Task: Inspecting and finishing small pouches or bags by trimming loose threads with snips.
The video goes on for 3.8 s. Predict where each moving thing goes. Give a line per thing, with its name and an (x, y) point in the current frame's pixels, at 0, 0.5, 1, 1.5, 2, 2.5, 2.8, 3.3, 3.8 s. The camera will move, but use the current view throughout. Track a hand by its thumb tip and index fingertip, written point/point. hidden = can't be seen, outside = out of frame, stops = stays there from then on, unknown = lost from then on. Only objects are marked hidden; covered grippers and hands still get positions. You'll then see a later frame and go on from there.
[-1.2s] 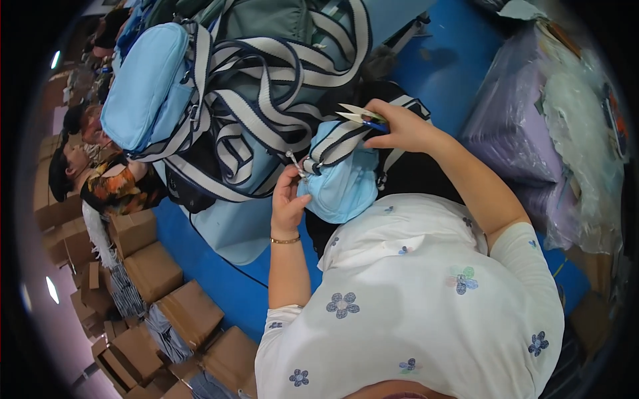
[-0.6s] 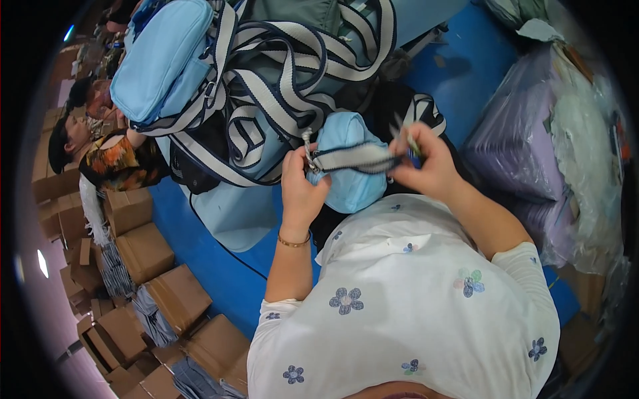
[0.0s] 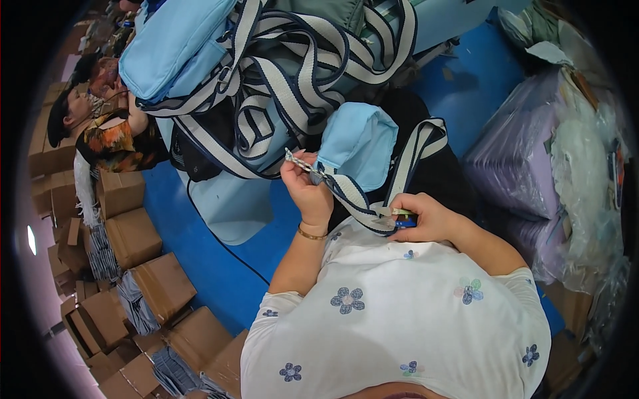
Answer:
light blue pouch with striped strap: (357, 148) (361, 150) (368, 143) (374, 145) (377, 144) (380, 144) (381, 144) stops
blue-handled thread snips: (399, 218) (384, 226) (380, 177) (390, 173) (389, 181) (391, 180) (392, 181) (402, 176) (394, 184)
left hand: (330, 165)/(299, 152) (307, 161)/(310, 154) (341, 173)/(329, 171) (352, 176)/(342, 176) (357, 176)/(346, 175) unknown
right hand: (392, 242)/(395, 219) (385, 245)/(382, 225) (378, 192)/(383, 167) (386, 189)/(394, 168) (390, 196)/(396, 174) (392, 197)/(399, 174) (394, 197)/(401, 174) (397, 193)/(406, 168) (396, 198)/(400, 177)

